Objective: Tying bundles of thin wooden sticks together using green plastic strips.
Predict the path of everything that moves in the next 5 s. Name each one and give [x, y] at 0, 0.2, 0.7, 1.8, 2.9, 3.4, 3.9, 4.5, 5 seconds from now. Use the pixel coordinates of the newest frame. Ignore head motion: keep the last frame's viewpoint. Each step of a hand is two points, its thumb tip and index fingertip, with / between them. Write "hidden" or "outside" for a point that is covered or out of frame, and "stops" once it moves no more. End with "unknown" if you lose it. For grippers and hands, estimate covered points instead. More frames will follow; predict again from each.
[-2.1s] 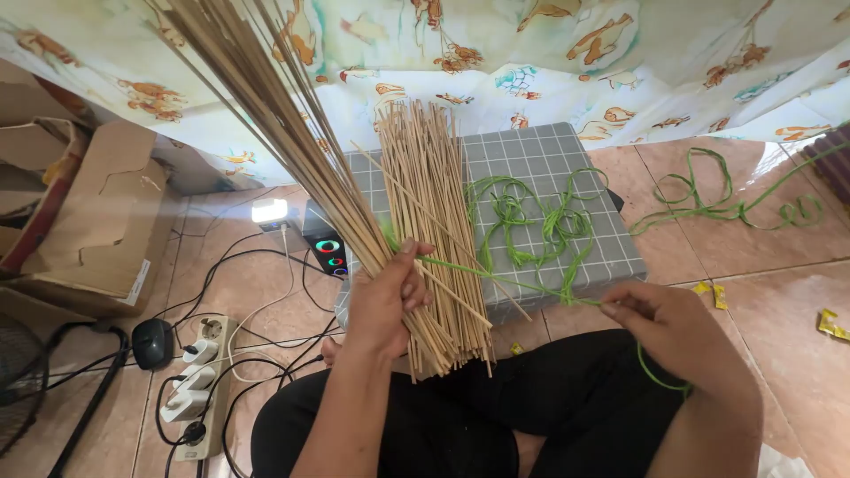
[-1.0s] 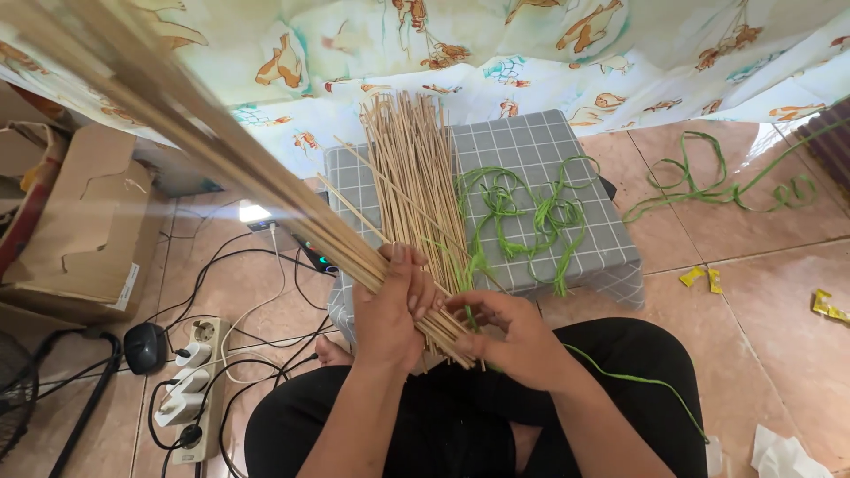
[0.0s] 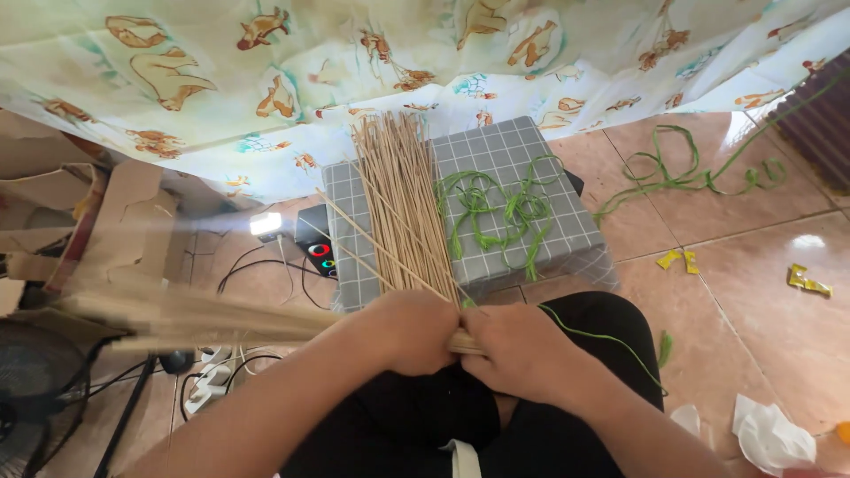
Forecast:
bundle of thin wooden sticks: [252, 323] [258, 374] [381, 399] [225, 310] [246, 359] [267, 350] [281, 358] [255, 377] [269, 386]
green plastic strip: [564, 328] [508, 307] [499, 338] [460, 362] [495, 305] [514, 318] [517, 318] [459, 306] [445, 307]
left hand: [441, 354]/[430, 341] [419, 363]/[399, 354] [470, 376]/[480, 333] [386, 301]/[382, 296] [425, 331]/[406, 328] [446, 330]/[438, 333] [451, 336]/[441, 342] [420, 317]/[411, 318] [411, 315]/[397, 316]
right hand: [470, 355]/[478, 340] [527, 303]/[504, 280] [493, 313]/[487, 288] [485, 402]/[478, 391] [453, 355]/[445, 344] [481, 325]/[461, 315] [495, 327]/[475, 326] [466, 384]/[454, 384] [454, 389]/[440, 384]

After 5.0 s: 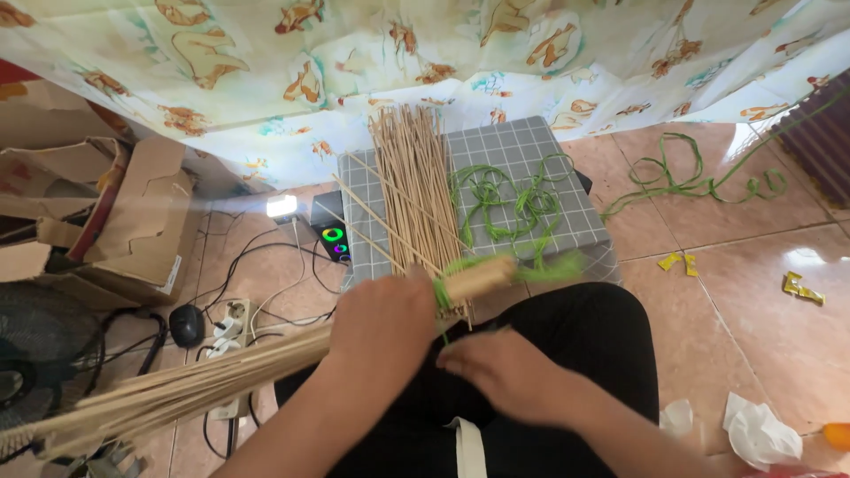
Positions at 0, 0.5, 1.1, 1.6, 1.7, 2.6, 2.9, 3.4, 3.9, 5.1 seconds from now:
bundle of thin wooden sticks: [279, 358] [320, 368] [436, 337] [441, 367] [443, 363] [435, 344] [437, 341] [438, 328] [448, 332] [444, 333]
green plastic strip: [449, 289] [471, 334] [463, 320] [471, 265] [464, 254] [446, 265] [438, 282] [477, 269] [469, 264] [461, 261]
left hand: [417, 296]/[403, 296] [458, 372]/[432, 350] [491, 343]/[451, 297] [487, 274]/[484, 304] [480, 261]/[485, 268] [428, 245]/[446, 270] [456, 255]/[468, 269] [457, 251]/[446, 267] [457, 276]/[470, 272] [449, 259]/[454, 271]
right hand: [456, 368]/[442, 364] [452, 300]/[439, 302] [497, 342]/[491, 344] [493, 313]/[488, 320] [493, 304]/[496, 309] [524, 234]/[464, 250] [454, 279]/[447, 269] [458, 274]/[452, 271] [474, 248]/[467, 249] [477, 264]/[546, 223]

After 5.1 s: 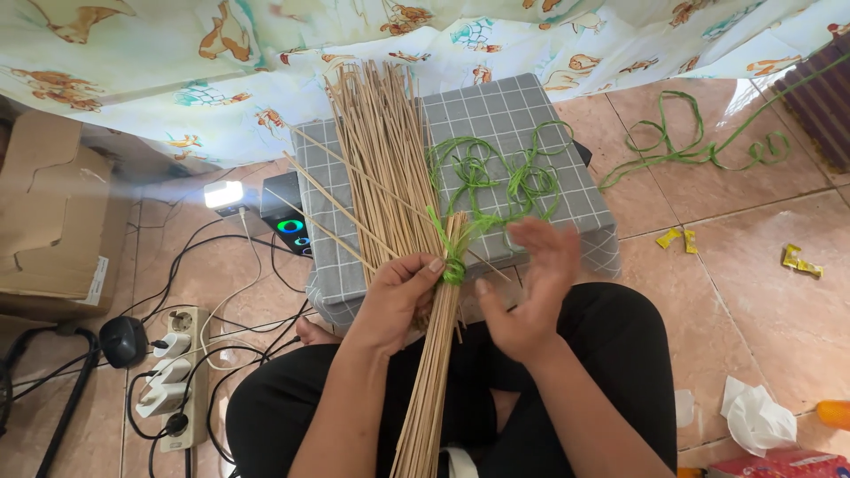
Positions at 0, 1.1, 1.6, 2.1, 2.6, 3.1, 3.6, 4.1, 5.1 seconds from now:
bundle of thin wooden sticks: [436, 352] [428, 348] [491, 328] [655, 192] [565, 149] [540, 140] [546, 150] stops
green plastic strip: [454, 266] [439, 273] [638, 227] [702, 355] [628, 280] [602, 279] [586, 227] stops
left hand: [438, 261]/[445, 275] [411, 252]/[411, 231] [381, 264]/[368, 223] [373, 247]/[366, 226] [379, 244]/[367, 233] [367, 247]/[344, 251] [369, 228]/[348, 235] [356, 227]/[353, 225] [367, 224]/[348, 223]
right hand: [474, 271]/[564, 223] [493, 271]/[512, 301] [620, 204]/[622, 198] [669, 282]/[700, 236] [587, 210]/[596, 178] [556, 198]/[578, 173] [451, 265]/[441, 250] [441, 277]/[427, 263] [451, 271]/[452, 235]

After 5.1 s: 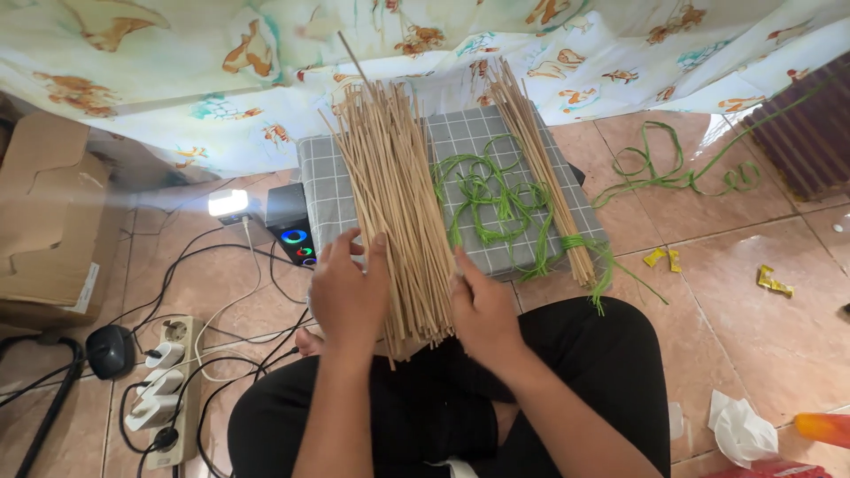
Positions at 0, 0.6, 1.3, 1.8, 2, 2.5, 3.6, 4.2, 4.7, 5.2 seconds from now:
bundle of thin wooden sticks: hidden hidden hidden hidden hidden [364, 210] [353, 221] [354, 217] [373, 199] [329, 146]
left hand: [380, 236]/[360, 236] [379, 228]/[361, 239] [383, 226]/[361, 229] [381, 228]/[364, 230] [375, 225]/[362, 229] [385, 220]/[376, 227] [380, 233]/[358, 242] [367, 224]/[362, 231] [398, 236]/[392, 243] [374, 206]/[365, 220]
right hand: [460, 283]/[459, 249] [439, 263]/[437, 229] [446, 272]/[445, 252] [433, 285]/[431, 250] [430, 288]/[433, 253] [404, 315]/[396, 275] [406, 308]/[409, 266] [406, 305]/[407, 267] [421, 293]/[411, 253] [441, 279]/[449, 253]

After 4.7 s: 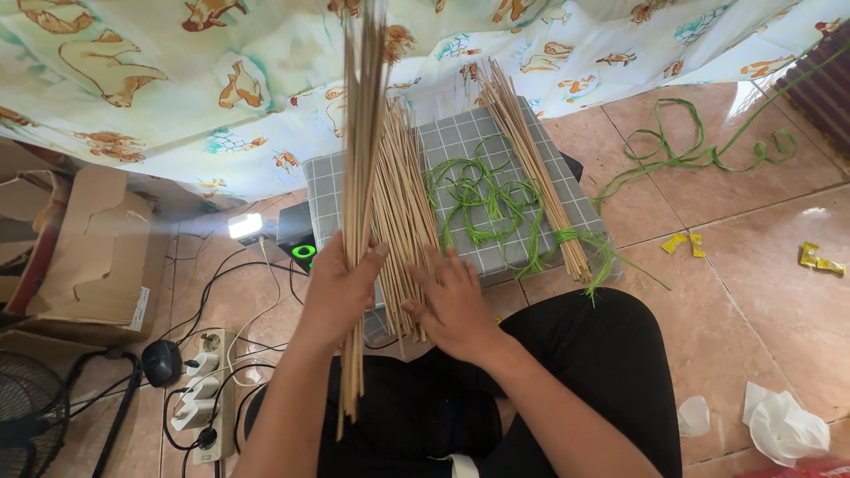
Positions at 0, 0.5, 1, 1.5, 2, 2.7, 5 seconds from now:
bundle of thin wooden sticks: [357, 212] [314, 168] [341, 181] [309, 179] [326, 189] [294, 198] [332, 182]
left hand: [381, 246]/[379, 252] [359, 219]/[353, 233] [367, 217]/[360, 244] [362, 229]/[371, 242] [376, 233]/[394, 232] [381, 245]/[385, 236] [379, 247]/[390, 254]
right hand: [414, 298]/[404, 260] [432, 284]/[441, 259] [434, 275]/[444, 258] [449, 255]/[449, 246] [441, 297]/[433, 286] [424, 287]/[409, 268] [736, 251]/[737, 240]

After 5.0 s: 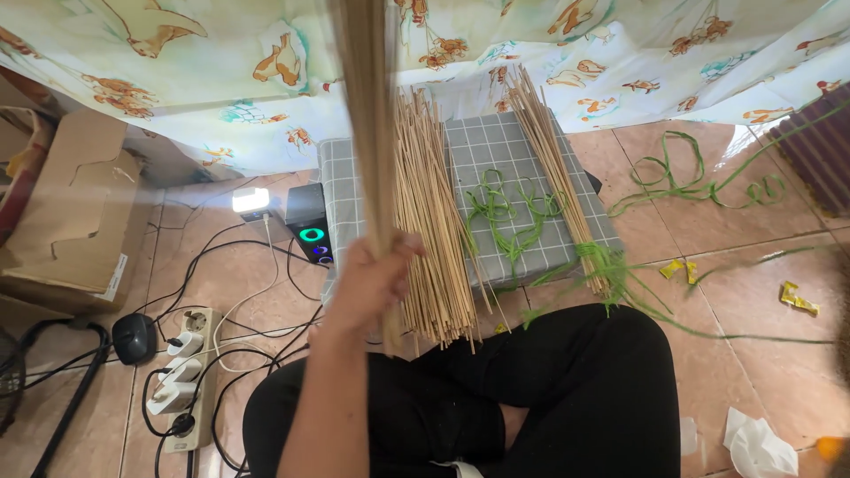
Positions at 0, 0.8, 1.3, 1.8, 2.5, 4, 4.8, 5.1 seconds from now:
bundle of thin wooden sticks: [375, 173] [349, 190] [324, 176] [343, 171] [286, 177] [296, 194] [277, 367] [400, 363]
green plastic strip: [664, 292] [608, 329] [579, 335] [460, 274] [612, 375] [661, 404] [631, 351] [655, 359]
left hand: [416, 245]/[424, 253] [420, 254]/[439, 260] [396, 229]/[417, 238] [418, 241]/[437, 250] [375, 232]/[406, 253] [427, 256]/[457, 284] [473, 386]/[447, 379] [450, 370]/[424, 382]
right hand: [767, 281]/[769, 271] [806, 413]/[789, 394] unknown

